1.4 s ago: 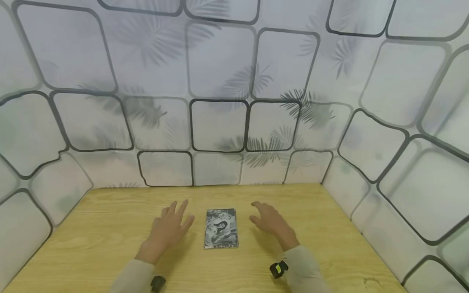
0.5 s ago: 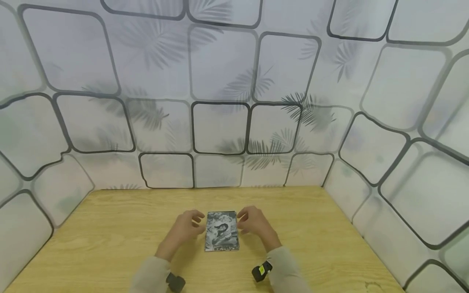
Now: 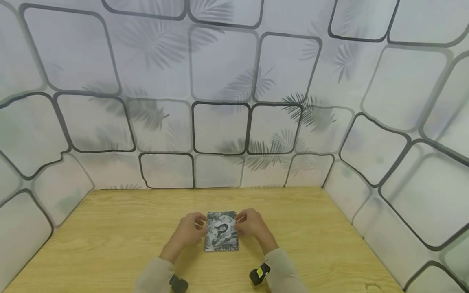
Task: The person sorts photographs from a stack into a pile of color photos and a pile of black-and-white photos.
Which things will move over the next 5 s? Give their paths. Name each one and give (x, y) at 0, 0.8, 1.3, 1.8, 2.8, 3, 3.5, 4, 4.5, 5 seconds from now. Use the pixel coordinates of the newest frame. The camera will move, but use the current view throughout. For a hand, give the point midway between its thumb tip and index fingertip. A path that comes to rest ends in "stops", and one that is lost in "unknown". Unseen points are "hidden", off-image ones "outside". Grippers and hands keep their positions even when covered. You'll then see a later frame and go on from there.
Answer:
black-and-white portrait photo: (221, 231) (222, 231) (222, 231) (221, 231) (221, 222) (220, 221) (211, 223) (194, 223) (178, 222) (171, 225)
left hand: (207, 226) (209, 230) (209, 230) (209, 228) (212, 222) (211, 221) (200, 223) (183, 223) (166, 221) (158, 224)
right hand: (234, 224) (235, 227) (233, 228) (232, 229) (231, 221) (231, 219) (223, 218) (207, 219) (191, 218) (184, 221)

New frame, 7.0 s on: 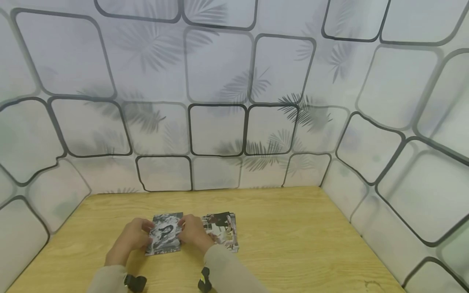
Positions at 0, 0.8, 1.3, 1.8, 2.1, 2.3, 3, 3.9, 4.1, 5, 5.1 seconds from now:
left hand: (152, 234) (152, 235) (159, 228) (180, 227) (188, 230) (194, 231) (205, 231) (206, 230) (206, 229) (208, 226) (208, 225)
right hand: (179, 230) (179, 231) (183, 227) (206, 221) (220, 218) (225, 218) (230, 221) stops

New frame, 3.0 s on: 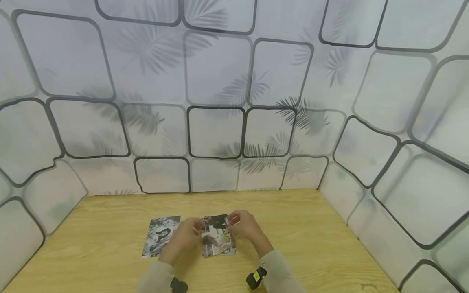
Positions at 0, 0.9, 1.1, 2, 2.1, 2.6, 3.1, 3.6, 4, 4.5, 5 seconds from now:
color photo with white and dark figures: (218, 235) (218, 236) (218, 235) (216, 230) (217, 229) (220, 232) (222, 231) (220, 229) (225, 227) (236, 226) (247, 221)
left hand: (202, 233) (203, 232) (203, 231) (205, 228) (206, 227) (206, 229) (206, 230) (207, 229) (213, 228) (225, 226) (235, 222)
right hand: (227, 223) (228, 227) (227, 227) (228, 225) (228, 225) (230, 226) (232, 225) (230, 225) (235, 223) (247, 220) (258, 218)

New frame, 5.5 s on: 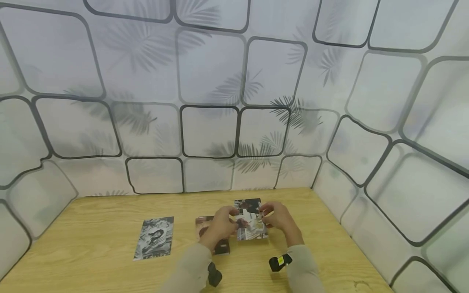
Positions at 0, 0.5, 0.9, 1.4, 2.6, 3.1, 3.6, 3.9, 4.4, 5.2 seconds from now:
color photo with white and dark figures: (251, 219) (259, 219) (264, 222) (266, 222) (267, 226) stops
left hand: (238, 219) (246, 220) (250, 223) (251, 223) (245, 220) (223, 222) (204, 223) (199, 227) stops
right hand: (261, 216) (269, 217) (273, 219) (274, 219) (261, 214) (240, 219) (226, 225) stops

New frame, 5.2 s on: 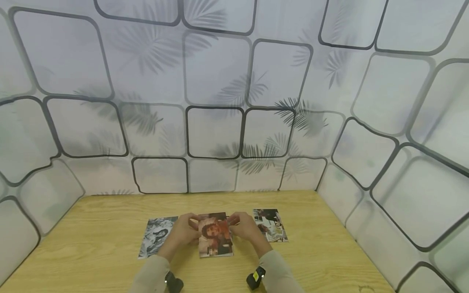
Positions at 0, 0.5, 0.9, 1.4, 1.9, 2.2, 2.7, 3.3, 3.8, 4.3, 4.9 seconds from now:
reddish color portrait photo: (214, 233) (216, 228) (219, 228) (224, 228) (234, 225) (239, 224) (252, 218) (261, 217) (268, 219) (271, 221) (271, 222)
left hand: (201, 226) (204, 222) (207, 222) (211, 223) (221, 221) (227, 220) (239, 215) (249, 218) (254, 221) (257, 222) (258, 223)
right hand: (228, 225) (227, 224) (229, 223) (234, 222) (243, 219) (250, 218) (262, 214) (272, 213) (278, 215) (280, 217) (281, 220)

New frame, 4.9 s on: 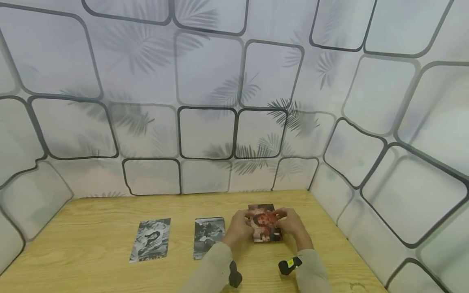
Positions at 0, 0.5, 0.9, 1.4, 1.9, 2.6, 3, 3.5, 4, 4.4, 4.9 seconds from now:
left hand: (251, 223) (252, 223) (251, 224) (251, 223) (252, 223) (250, 221) (248, 222) (240, 222) (218, 220) (207, 223) (199, 227)
right hand: (274, 220) (274, 220) (273, 220) (272, 220) (272, 221) (274, 220) (274, 216) (258, 211) (241, 216) (232, 221) (227, 226)

